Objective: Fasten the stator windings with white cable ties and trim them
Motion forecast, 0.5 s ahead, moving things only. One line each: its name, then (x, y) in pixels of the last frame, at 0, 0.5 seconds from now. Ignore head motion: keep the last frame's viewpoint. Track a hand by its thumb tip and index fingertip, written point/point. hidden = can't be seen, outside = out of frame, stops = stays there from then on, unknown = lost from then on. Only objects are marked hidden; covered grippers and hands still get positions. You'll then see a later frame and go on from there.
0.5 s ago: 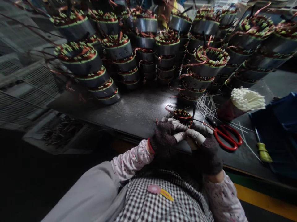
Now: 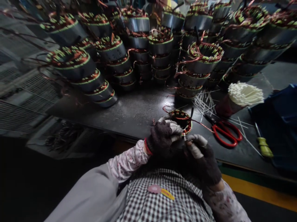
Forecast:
left hand: (183, 135)/(183, 134) (171, 135)/(176, 130)
right hand: (185, 138)/(185, 139) (189, 132)/(198, 124)

